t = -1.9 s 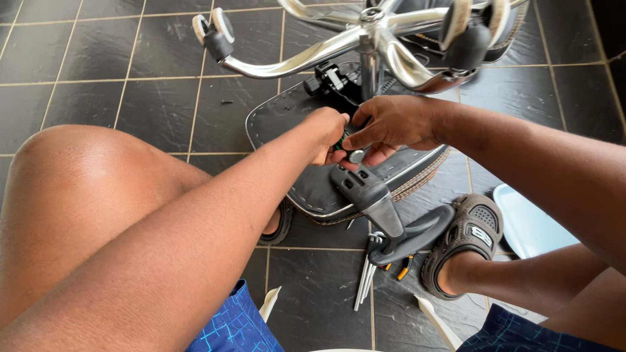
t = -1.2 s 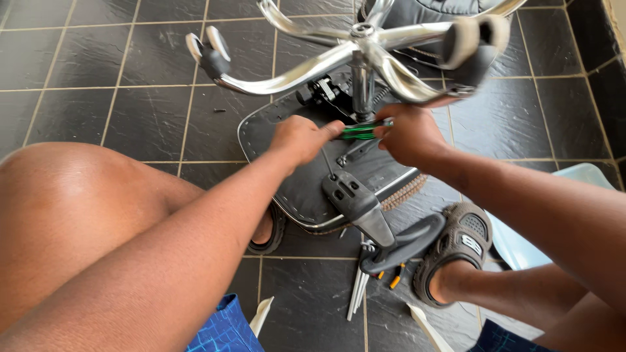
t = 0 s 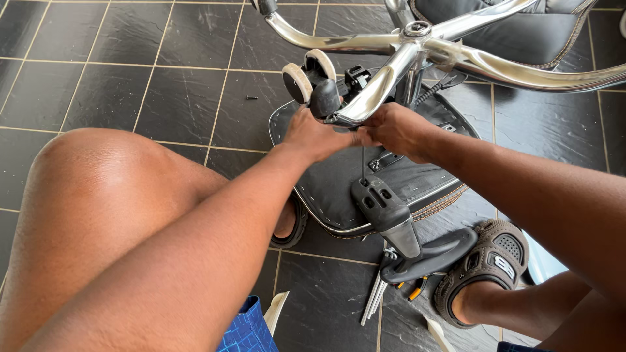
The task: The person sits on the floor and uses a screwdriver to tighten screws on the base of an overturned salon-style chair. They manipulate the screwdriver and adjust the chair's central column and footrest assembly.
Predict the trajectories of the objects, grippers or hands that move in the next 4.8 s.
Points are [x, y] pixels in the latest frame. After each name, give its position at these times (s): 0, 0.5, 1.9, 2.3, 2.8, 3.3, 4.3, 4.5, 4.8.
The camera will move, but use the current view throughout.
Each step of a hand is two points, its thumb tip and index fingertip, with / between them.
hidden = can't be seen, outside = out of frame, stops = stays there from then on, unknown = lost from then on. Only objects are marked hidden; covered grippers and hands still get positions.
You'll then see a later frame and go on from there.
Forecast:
green-handled screwdriver with hex shaft: [360, 131] [344, 123] [346, 119] [341, 122] [340, 122] [341, 122] [349, 178] [354, 163] [362, 149]
left hand: [367, 146]/[344, 110] [348, 118]/[342, 133] [350, 146]/[334, 131] [343, 148]/[352, 106] [343, 147]/[349, 114] [345, 147]/[349, 116] [351, 135]/[353, 141] [351, 127]/[353, 133] [352, 118]/[350, 134]
right hand: [359, 133]/[348, 130] [356, 112]/[338, 117] [356, 92]/[354, 106] [406, 88]/[444, 78] [399, 103]/[430, 70] [390, 117]/[415, 104] [352, 168]/[357, 168] [354, 183]/[369, 165] [382, 175]/[384, 159]

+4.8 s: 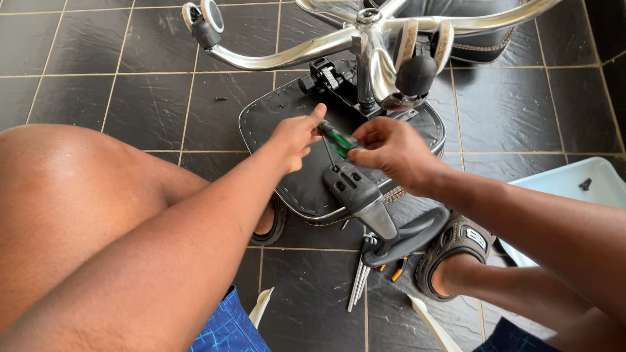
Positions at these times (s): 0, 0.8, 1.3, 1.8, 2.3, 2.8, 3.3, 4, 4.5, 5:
green-handled screwdriver with hex shaft: [335, 138] [344, 110] [339, 101] [329, 95] [331, 97] [328, 93] [330, 94] [332, 101] [313, 101] [304, 107]
chrome star chair base with casters: [369, 26] [369, 26] [369, 26] [369, 26] [359, 20] [358, 17] [359, 17] [366, 25] stops
left hand: [324, 109]/[325, 126] [326, 124]/[327, 133] [317, 148]/[337, 130] [324, 116]/[317, 87] [333, 115]/[336, 96] [330, 113]/[334, 93] [331, 113]/[333, 93] [321, 110]/[329, 94] [295, 115]/[302, 74] [280, 116]/[292, 80]
right hand: [353, 159]/[355, 145] [370, 101]/[374, 90] [317, 110]/[329, 93] [323, 100]/[322, 93] [366, 66]/[368, 81] [399, 50]/[401, 58] [387, 60]/[388, 64] [317, 120]/[338, 89] [314, 125]/[312, 89] [316, 130]/[307, 95]

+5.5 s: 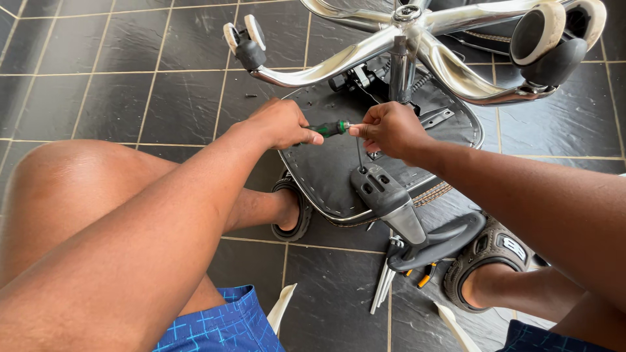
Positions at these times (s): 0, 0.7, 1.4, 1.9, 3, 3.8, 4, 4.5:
green-handled screwdriver with hex shaft: [333, 128] [363, 160] [377, 138] [381, 116] [339, 102] [352, 149] [355, 158] [364, 160]
left hand: [320, 144]/[300, 137] [359, 178]/[342, 153] [366, 127]/[345, 135] [373, 116]/[337, 131] [347, 109]/[319, 103] [358, 118]/[370, 128] [355, 124]/[362, 116] [335, 124]/[332, 144]
right hand: [352, 133]/[364, 137] [377, 156]/[366, 134] [405, 142]/[397, 137] [406, 98]/[394, 114] [351, 132]/[350, 119] [367, 131]/[365, 122] [354, 159]/[358, 122] [371, 202]/[356, 122]

